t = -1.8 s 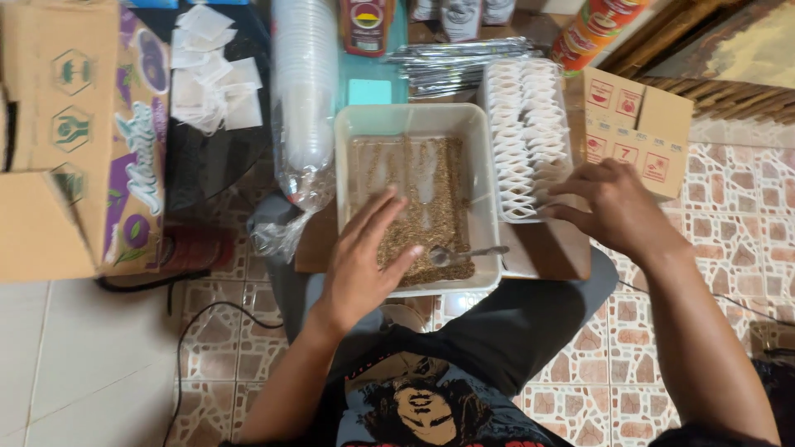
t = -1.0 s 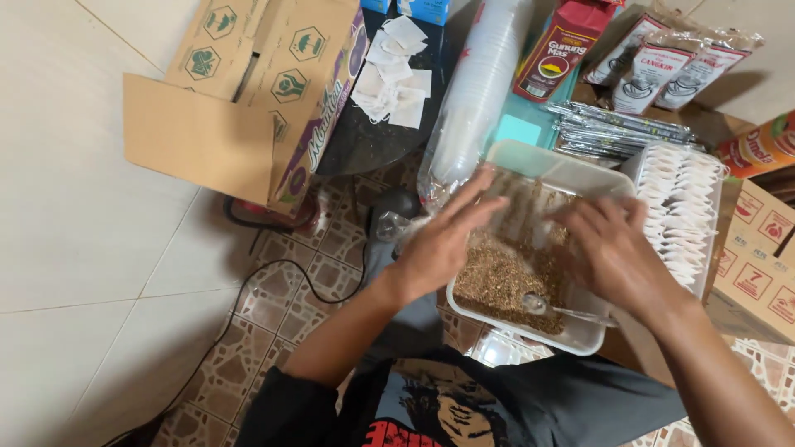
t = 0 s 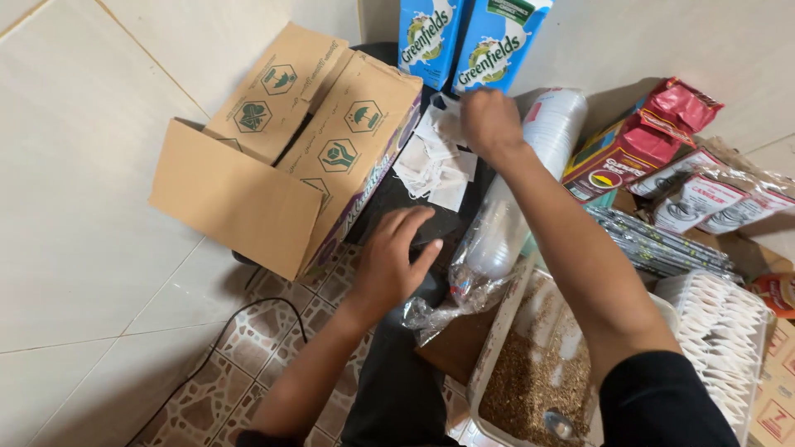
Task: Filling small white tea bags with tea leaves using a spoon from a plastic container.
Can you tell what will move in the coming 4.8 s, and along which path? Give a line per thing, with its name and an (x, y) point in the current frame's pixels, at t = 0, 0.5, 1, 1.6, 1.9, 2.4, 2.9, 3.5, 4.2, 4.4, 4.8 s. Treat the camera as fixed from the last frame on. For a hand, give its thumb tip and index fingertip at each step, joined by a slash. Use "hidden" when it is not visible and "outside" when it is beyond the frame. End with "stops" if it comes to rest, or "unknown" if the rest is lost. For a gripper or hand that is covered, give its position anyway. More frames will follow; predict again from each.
white drawstring tea bag: (457, 122) (546, 267) (602, 428) (604, 436) (606, 437) (589, 426) (608, 410) (614, 404) (594, 427) stops
left hand: (441, 244)/(435, 211) (542, 271)/(535, 252) (621, 434)/(595, 408) outside/(593, 433) outside/(588, 442) (584, 439)/(579, 423) outside/(607, 400) outside/(636, 390) outside/(633, 426) outside/(639, 432) outside/(642, 427)
right hand: (468, 111)/(468, 112) (570, 263)/(558, 261) (640, 446)/(636, 430) outside outside outside (640, 444)/(624, 427) (650, 431)/(652, 437) (629, 446)/(602, 434) outside/(605, 441) outside/(593, 427)

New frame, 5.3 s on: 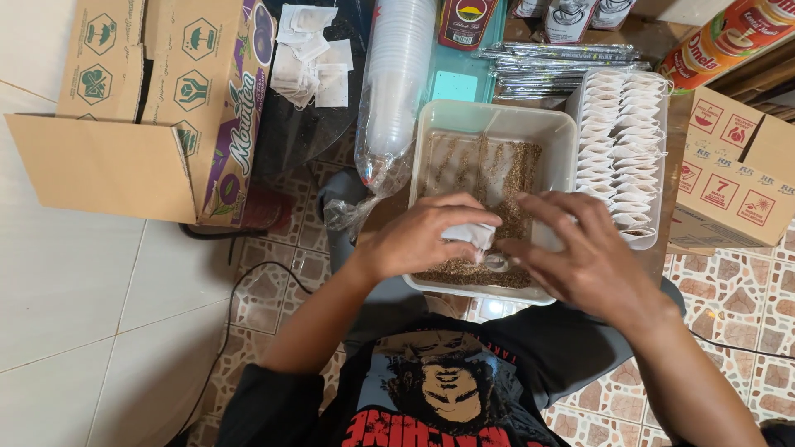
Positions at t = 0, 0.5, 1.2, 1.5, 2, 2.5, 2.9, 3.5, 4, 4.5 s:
metal spoon: (503, 262) (503, 262) (515, 244) (497, 231) (485, 227) (482, 229) (542, 219) (555, 224) (545, 227) (541, 242)
white drawstring tea bag: (471, 235) (444, 227) (445, 227) (443, 227) (444, 227) (424, 222) (439, 231) (471, 239) (491, 240) (494, 255)
left hand: (478, 257)/(501, 222) (453, 248)/(467, 202) (457, 249)/(462, 209) (458, 252)/(461, 205) (460, 252)/(461, 202) (440, 248)/(433, 198) (457, 257)/(454, 202) (485, 262)/(484, 213) (487, 269)/(481, 200) (479, 245)/(499, 238)
right hand: (513, 267)/(502, 240) (531, 260)/(538, 260) (489, 240)/(483, 230) (467, 217)/(470, 215) (473, 219)/(470, 222) (496, 213)/(485, 213) (576, 197)/(562, 193) (589, 204)/(581, 195) (571, 221)/(566, 208) (564, 235)/(562, 223)

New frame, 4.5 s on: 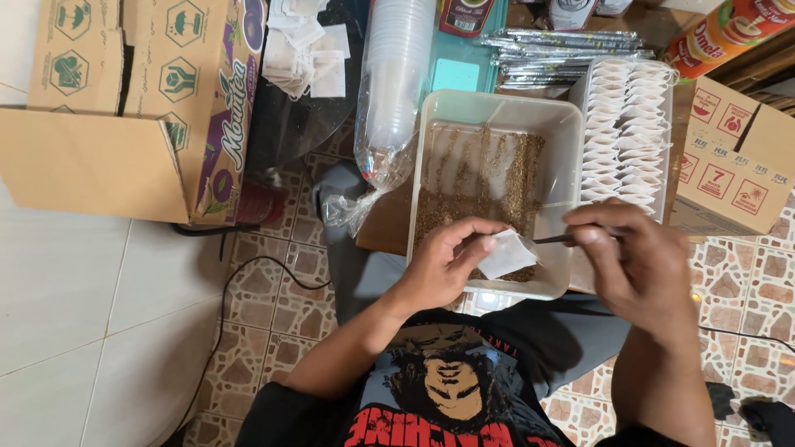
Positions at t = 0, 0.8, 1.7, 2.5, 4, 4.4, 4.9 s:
metal spoon: (554, 240) (549, 240) (505, 219) (486, 223) (573, 251) (569, 252) (563, 245)
white drawstring tea bag: (504, 253) (501, 250) (446, 220) (448, 224) (519, 252) (515, 249) (511, 246)
left hand: (490, 244)/(508, 234) (526, 290)/(521, 223) (464, 244)/(458, 189) (468, 245)/(459, 187) (502, 265)/(505, 207) (490, 251)/(493, 208) (486, 249)/(494, 210)
right hand: (579, 233)/(577, 220) (577, 229)/(576, 218) (519, 216)/(507, 210) (491, 211)/(481, 211) (602, 244)/(600, 235) stops

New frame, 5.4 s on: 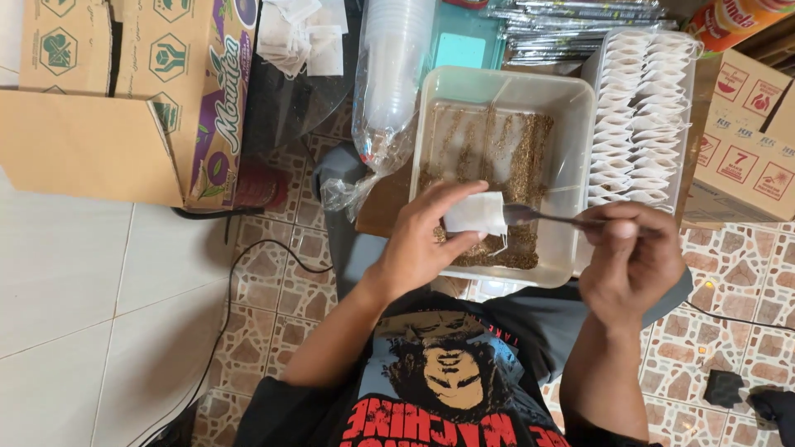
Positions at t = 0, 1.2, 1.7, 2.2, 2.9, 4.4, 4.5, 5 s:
metal spoon: (565, 220) (495, 216) (493, 223) (513, 215) (593, 176) (553, 197) stops
white drawstring tea bag: (476, 214) (458, 196) (460, 201) (452, 205) (478, 215) (505, 206) (500, 202) (495, 200)
left hand: (479, 241)/(480, 187) (471, 216)/(454, 166) (472, 219)/(457, 170) (464, 221)/(448, 176) (490, 233)/(489, 183) (491, 224)/(498, 180) (492, 224)/(499, 181) (500, 228)/(492, 173)
right hand: (623, 224)/(613, 211) (487, 216)/(481, 210) (492, 211)/(483, 208) (540, 198)/(527, 184) (641, 150)/(627, 135) (587, 193)/(582, 187) (574, 200)/(567, 195) (581, 197)/(573, 196)

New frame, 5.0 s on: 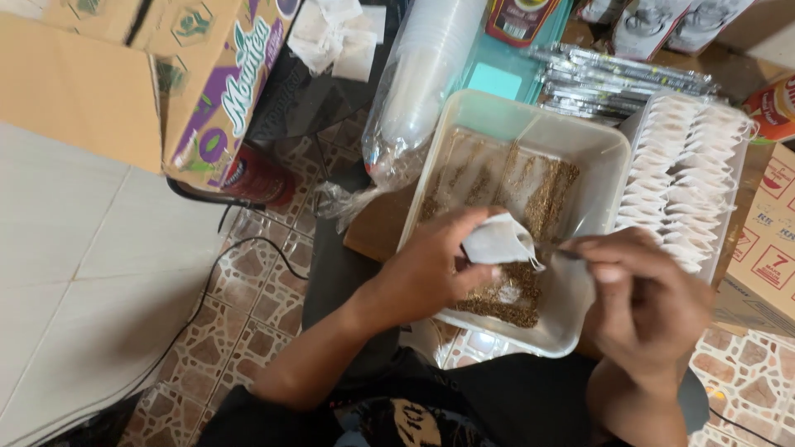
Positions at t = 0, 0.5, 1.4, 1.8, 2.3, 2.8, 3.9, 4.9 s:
metal spoon: (562, 251) (522, 236) (488, 257) (494, 255) (597, 224) (598, 221) (538, 252) (549, 253)
white drawstring tea bag: (498, 241) (453, 220) (451, 222) (451, 224) (480, 227) (485, 238) (486, 243) (483, 248)
left hand: (498, 273)/(501, 210) (468, 248)/(447, 195) (466, 244)/(450, 194) (468, 249)/(448, 189) (477, 251)/(487, 196) (485, 261)/(494, 210) (481, 271)/(499, 216) (482, 270)/(490, 214)
right hand: (600, 257)/(591, 254) (538, 240)/(528, 224) (485, 256)/(474, 252) (505, 248)/(488, 232) (644, 193)/(627, 185) (649, 191)/(630, 182) (557, 259)/(554, 237) (591, 260)/(582, 248)

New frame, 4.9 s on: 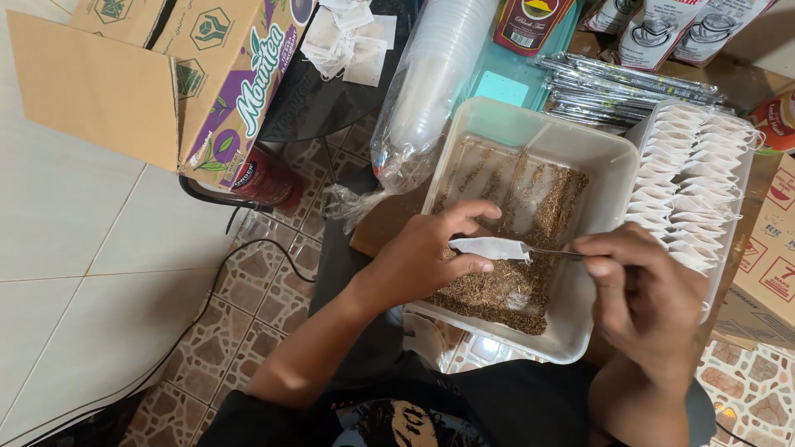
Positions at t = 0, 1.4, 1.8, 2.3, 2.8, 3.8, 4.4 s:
metal spoon: (555, 253) (537, 247) (630, 225) (505, 253) (498, 255) (601, 240) (566, 239)
white drawstring tea bag: (489, 248) (480, 240) (459, 218) (456, 254) (462, 248) (483, 262) (485, 260)
left hand: (488, 269)/(497, 215) (488, 267)/(496, 225) (488, 252)/(462, 194) (469, 283)/(476, 214) (488, 270)/(479, 212) (494, 285)/(485, 239) (492, 291)/(498, 233)
right hand: (597, 260)/(588, 249) (567, 249)/(559, 240) (717, 234)/(704, 223) (500, 246)/(493, 239) (490, 256)/(479, 252) (649, 207)/(631, 196) (603, 215)/(591, 202)

